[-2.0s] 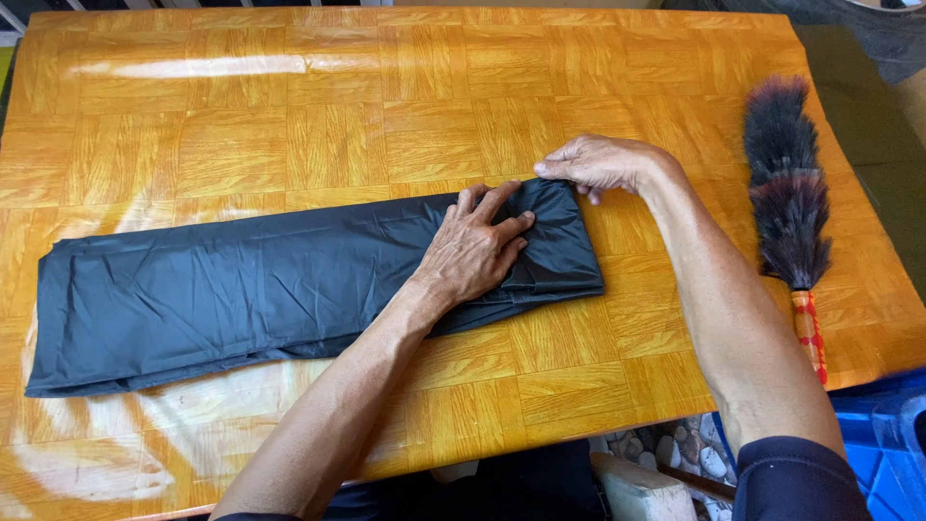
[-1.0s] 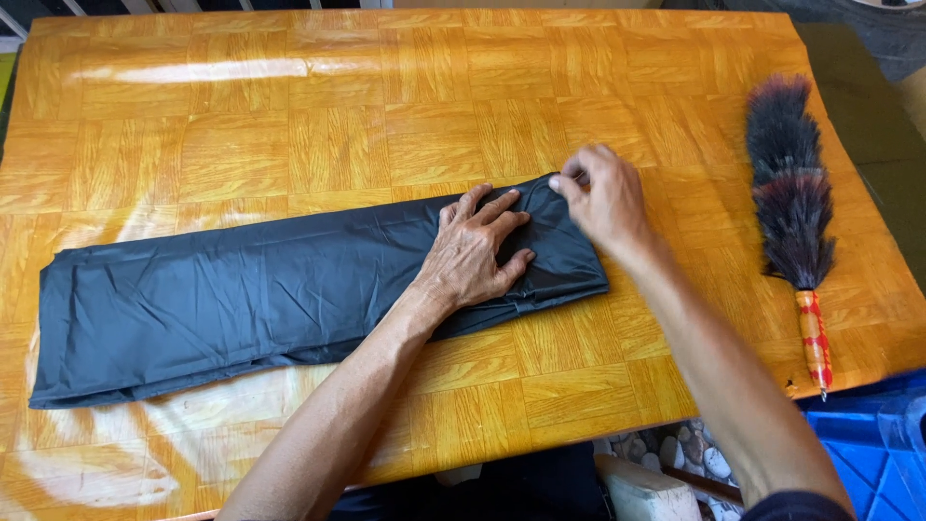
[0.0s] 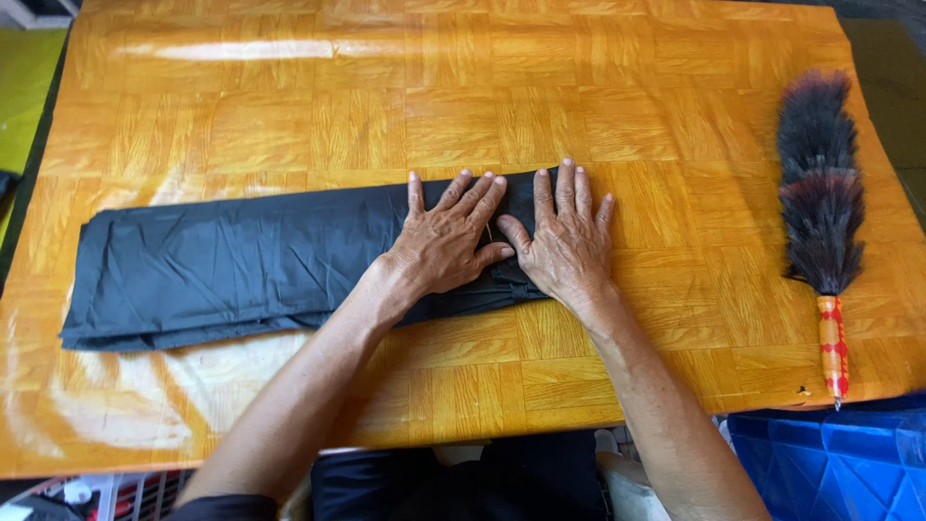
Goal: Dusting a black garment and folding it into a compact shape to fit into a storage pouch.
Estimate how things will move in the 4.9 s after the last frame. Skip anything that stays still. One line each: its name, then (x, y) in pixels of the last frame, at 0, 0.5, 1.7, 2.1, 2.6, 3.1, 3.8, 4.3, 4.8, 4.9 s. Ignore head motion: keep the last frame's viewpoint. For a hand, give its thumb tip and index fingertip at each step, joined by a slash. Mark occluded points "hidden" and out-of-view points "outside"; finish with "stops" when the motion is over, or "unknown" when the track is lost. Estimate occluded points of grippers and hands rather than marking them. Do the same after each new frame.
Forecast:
black folded garment: (333, 260) (335, 265) (392, 255) (402, 253) (389, 249) (382, 251) (369, 252) (365, 252) (345, 253) (342, 254)
left hand: (512, 252)/(505, 185) (508, 316)/(496, 217) (474, 262)/(446, 190) (343, 261)/(271, 203) (525, 234)/(530, 178) (565, 226)/(572, 191) (560, 238)/(570, 202) (519, 224)/(525, 212) (498, 228)/(507, 217) (498, 230)/(505, 216)
right hand: (502, 223)/(540, 175) (507, 213)/(537, 167) (491, 216)/(571, 160) (489, 220)/(574, 158) (515, 226)/(572, 160) (544, 238)/(583, 156) (618, 219)/(624, 206) (569, 244)/(628, 201) (518, 259)/(562, 218) (510, 262)/(560, 220)

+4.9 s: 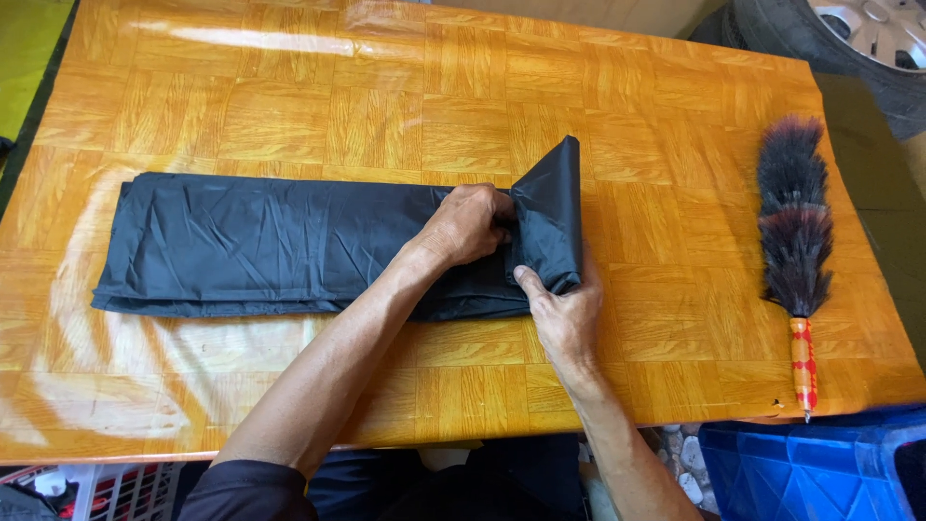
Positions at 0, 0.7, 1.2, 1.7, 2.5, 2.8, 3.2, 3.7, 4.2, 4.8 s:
black folded garment: (352, 247) (352, 246) (324, 250) (320, 250) (308, 248) (308, 252) (308, 251) (309, 251) (311, 251) (350, 256)
left hand: (504, 236)/(512, 224) (503, 260)/(507, 229) (496, 254)/(490, 236) (503, 258)/(499, 222) (456, 196)/(450, 184) (438, 152)/(430, 176) (452, 207)/(431, 203) (450, 206)/(429, 200) (445, 204)/(427, 201) (476, 206)/(461, 201)
right hand: (520, 267)/(568, 231) (530, 276)/(551, 258) (508, 268)/(502, 217) (521, 270)/(523, 224) (509, 303)/(472, 238) (513, 298)/(478, 235) (477, 306)/(459, 234) (482, 145)/(469, 143) (449, 140)/(461, 167) (477, 219)/(485, 180)

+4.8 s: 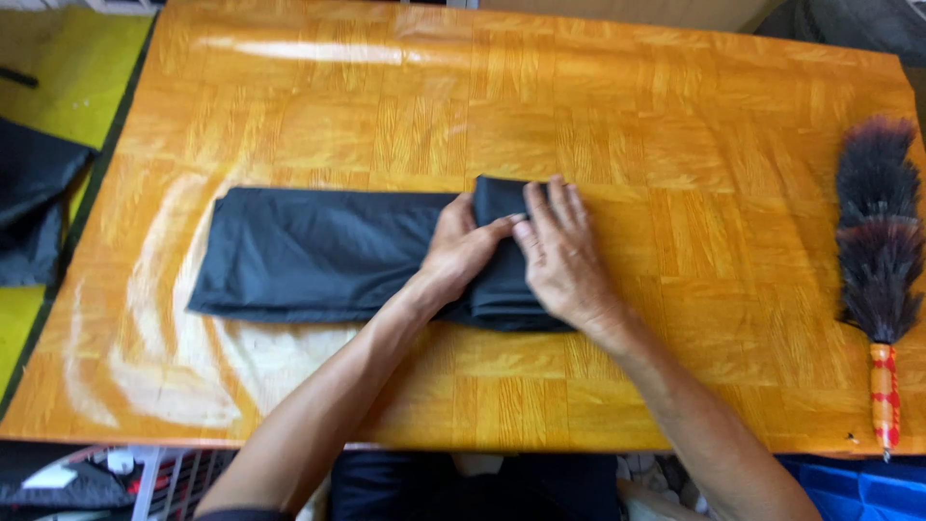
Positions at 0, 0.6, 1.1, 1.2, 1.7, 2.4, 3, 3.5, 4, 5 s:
black folded garment: (394, 256) (430, 246) (438, 248) (437, 247) (437, 249) (441, 252) (440, 249) (440, 250) (439, 239) (432, 238)
left hand: (521, 209)/(506, 203) (545, 207)/(524, 191) (523, 228)/(506, 195) (524, 230)/(507, 191) (529, 247)/(492, 201) (530, 290)/(522, 244) (509, 292)/(512, 248) (497, 294)/(499, 237) (499, 263)/(487, 240) (524, 239)/(524, 196)
right hand: (522, 223)/(531, 182) (539, 232)/(556, 184) (535, 237)/(548, 185) (534, 238)/(548, 185) (535, 239)/(542, 187) (577, 220)/(591, 170) (500, 267)/(535, 211) (509, 290)/(521, 211) (513, 285)/(517, 208) (613, 176)/(611, 156)

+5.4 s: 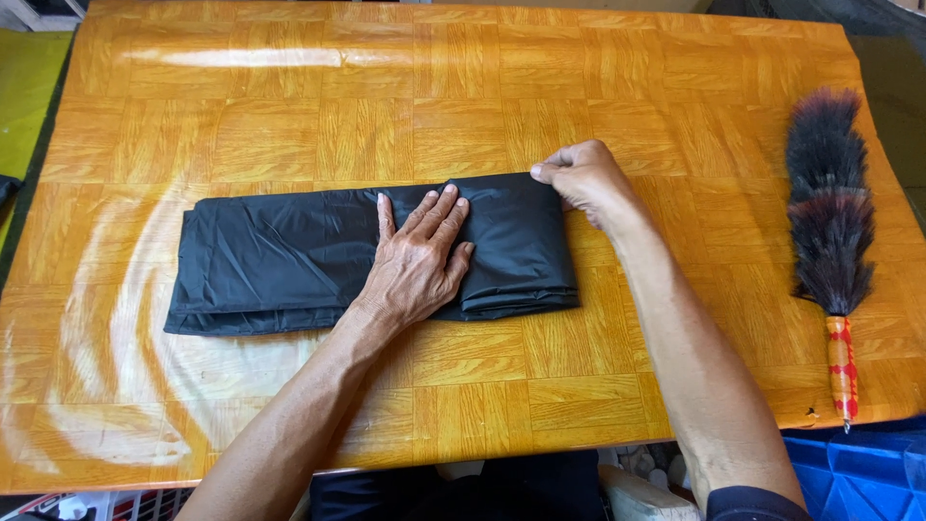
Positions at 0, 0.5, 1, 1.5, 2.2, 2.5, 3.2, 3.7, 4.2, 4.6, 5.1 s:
black folded garment: (373, 255) (374, 256) (381, 256) (381, 259) (388, 235) (391, 233) (392, 239) (392, 240) (390, 241) (383, 241) (403, 240)
left hand: (468, 245)/(468, 201) (469, 245)/(468, 200) (476, 269)/(452, 211) (443, 252)/(410, 202) (388, 264)/(301, 178) (388, 267)/(279, 190) (414, 223)/(309, 161) (402, 233)/(280, 171) (402, 238)/(340, 163) (460, 271)/(463, 208) (465, 279)/(466, 217)
right hand: (534, 167)/(538, 168) (495, 206)/(521, 187) (467, 231)/(488, 185) (451, 232)/(447, 182) (451, 225)/(460, 171) (438, 234)/(459, 170) (438, 243)/(459, 175) (438, 243)/(457, 175) (437, 241)/(458, 174) (456, 226)/(460, 175) (461, 217)/(467, 172)

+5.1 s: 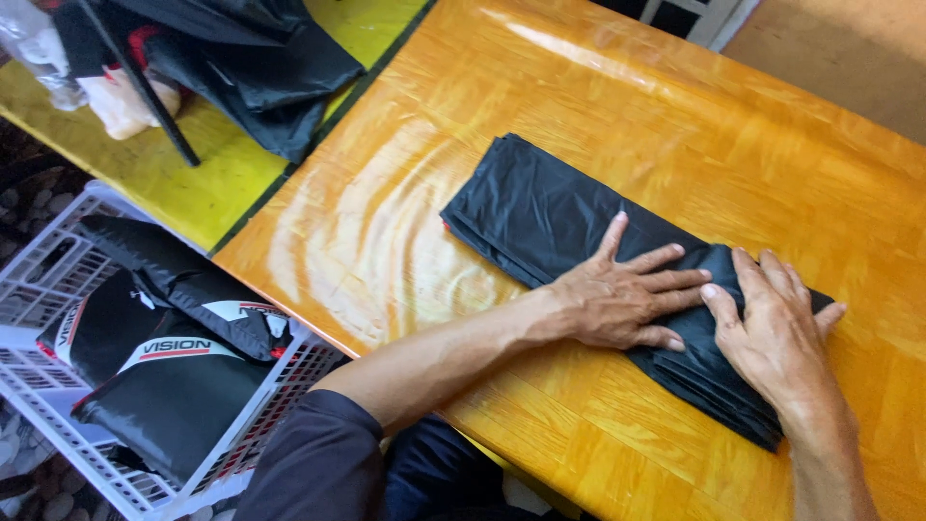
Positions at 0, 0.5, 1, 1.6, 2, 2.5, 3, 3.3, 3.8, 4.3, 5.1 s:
black folded garment: (629, 275) (618, 237) (618, 228) (622, 237) (625, 250) (622, 260) (629, 263) (634, 267) (639, 265) (628, 262) (619, 261)
black VISION pouch with red zipper: (253, 104) (253, 104) (283, 114) (371, 151) (482, 57) (740, 139) (776, 188) (771, 196) (778, 197) stops
left hand: (680, 346)/(712, 291) (672, 329)/(708, 294) (664, 331)/(706, 292) (657, 317)/(704, 294) (670, 336)/(699, 291) (680, 338)/(713, 282) (688, 340)/(721, 284) (689, 341)/(724, 284) (690, 340)/(724, 284) (684, 339)/(719, 284) (681, 333)/(713, 280)
right hand: (708, 288)/(733, 249) (390, 197)/(381, 159) (318, 211)/(329, 180) (335, 249)/(317, 220) (457, 98)/(485, 110) (748, 197)/(756, 172) (822, 263)/(826, 247) (820, 272)/(825, 253) (842, 272)/(845, 250) (712, 315)/(759, 289) (683, 306)/(727, 262)

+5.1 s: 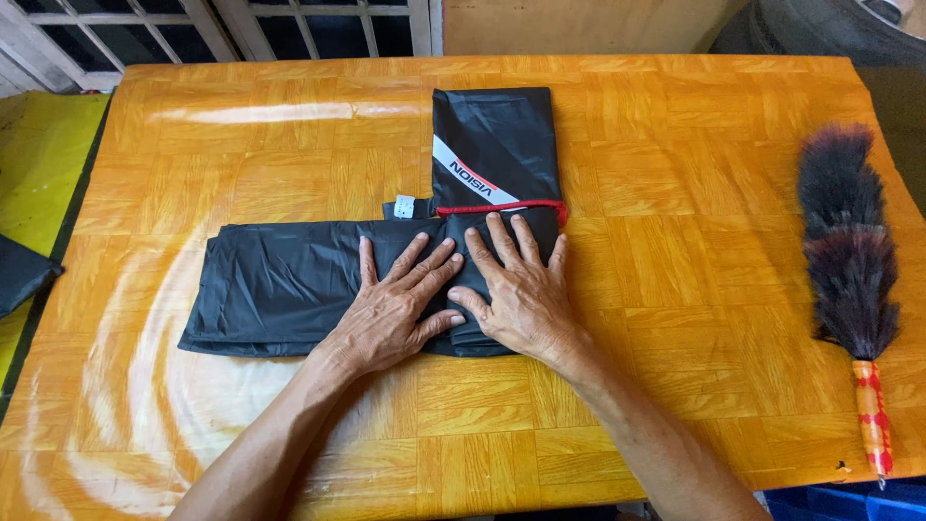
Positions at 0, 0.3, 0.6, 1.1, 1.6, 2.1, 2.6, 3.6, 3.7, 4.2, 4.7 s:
black folded garment: (379, 288) (384, 287) (383, 288) (383, 290) (382, 287) (378, 288) (386, 296) (378, 339) (378, 340) (423, 335) (451, 340)
left hand: (461, 317)/(463, 257) (458, 301)/(462, 259) (465, 289)/(461, 269) (465, 287)/(455, 272) (463, 290)/(457, 267) (460, 292)/(451, 267) (381, 346)/(354, 350) (320, 345)/(268, 364) (322, 335)/(267, 354) (331, 360)/(333, 318) (341, 385)/(388, 316)
right hand: (451, 293)/(468, 234) (456, 296)/(465, 232) (461, 298)/(469, 235) (465, 299)/(519, 223) (497, 273)/(549, 205) (457, 279)/(448, 233) (447, 288)/(445, 245) (442, 342)/(442, 270) (442, 342)/(444, 270) (441, 341)/(443, 268) (450, 339)/(444, 268)

